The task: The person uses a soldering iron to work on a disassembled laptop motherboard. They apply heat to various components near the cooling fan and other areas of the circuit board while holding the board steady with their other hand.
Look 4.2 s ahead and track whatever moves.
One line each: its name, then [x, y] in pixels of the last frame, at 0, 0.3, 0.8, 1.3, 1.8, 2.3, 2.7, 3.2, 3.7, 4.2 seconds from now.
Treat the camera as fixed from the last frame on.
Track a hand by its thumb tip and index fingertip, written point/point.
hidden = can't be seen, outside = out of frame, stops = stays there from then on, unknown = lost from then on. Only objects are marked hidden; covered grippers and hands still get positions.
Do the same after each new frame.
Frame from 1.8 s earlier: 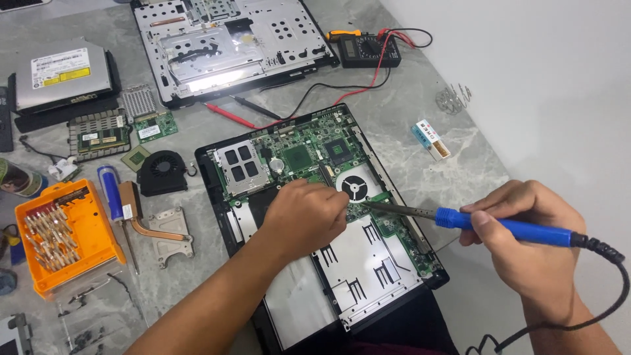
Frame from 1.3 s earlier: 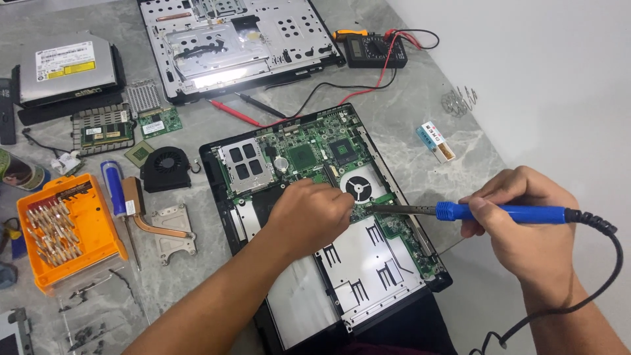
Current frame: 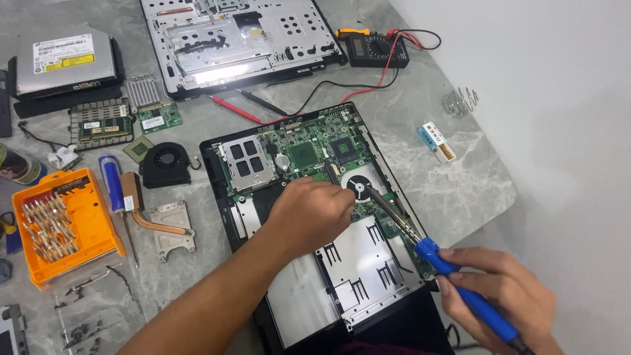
blue-handled soldering iron: [438, 259] [442, 275] [429, 280] [432, 281] [433, 280] [438, 282] [441, 284] [435, 283] stops
left hand: [336, 198]/[330, 218] [336, 200]/[330, 219] [339, 200]/[332, 218] [339, 199]/[331, 219] [338, 200]/[332, 218] [345, 209]/[337, 212] [339, 205]/[338, 211] stops
right hand: [433, 281]/[450, 279] [445, 289]/[464, 297] [427, 296]/[447, 302] [428, 294]/[448, 301] [432, 293]/[451, 302] [438, 291]/[458, 302] [442, 292]/[461, 303] [435, 293]/[454, 303] stops

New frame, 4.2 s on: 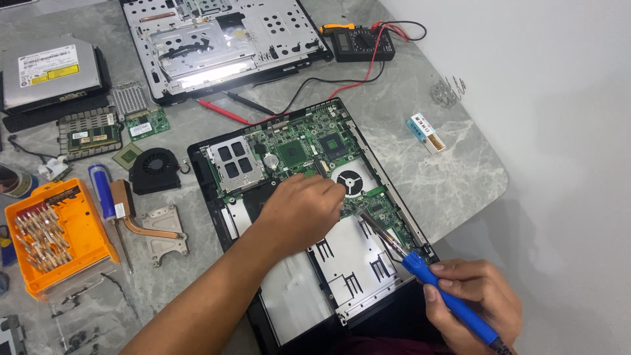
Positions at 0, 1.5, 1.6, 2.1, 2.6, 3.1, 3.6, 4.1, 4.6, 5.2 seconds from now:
blue-handled soldering iron: [425, 273] [421, 275] [416, 276] [403, 280] [407, 281] [398, 283] [405, 280] [407, 280] [403, 278] [400, 281]
right hand: [423, 285]/[442, 291] [421, 289]/[439, 295] [414, 292]/[433, 297] [401, 296]/[420, 306] [412, 290]/[424, 310] [399, 305]/[411, 316] [413, 297]/[427, 309] [413, 301]/[428, 307] [403, 295]/[421, 304] [396, 298]/[414, 310]

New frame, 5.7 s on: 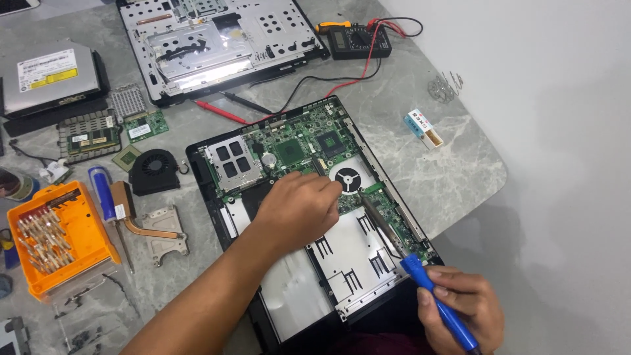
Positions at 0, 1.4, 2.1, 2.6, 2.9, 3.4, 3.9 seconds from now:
blue-handled soldering iron: [417, 271] [402, 277] [400, 276] stops
right hand: [420, 288]/[438, 299] [408, 298]/[422, 315] [401, 293]/[416, 307] [389, 293]/[410, 307] [387, 296]/[404, 312] [394, 300]/[413, 313] [392, 300]/[411, 311]

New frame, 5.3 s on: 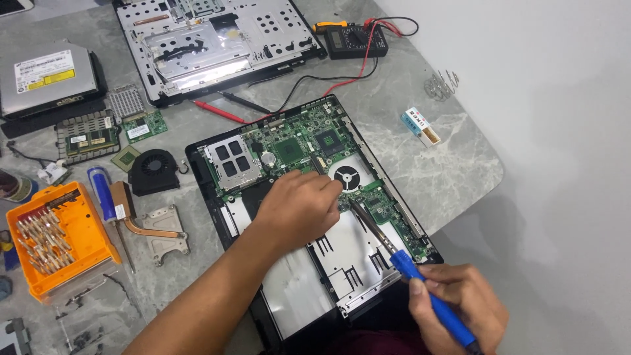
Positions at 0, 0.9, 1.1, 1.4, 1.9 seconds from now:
blue-handled soldering iron: [411, 270] [427, 262] [426, 262] [427, 261] [424, 266]
right hand: [413, 278]/[425, 294] [436, 264]/[450, 284] [434, 266]/[447, 284] [436, 267]/[449, 284] [427, 274]/[445, 291]

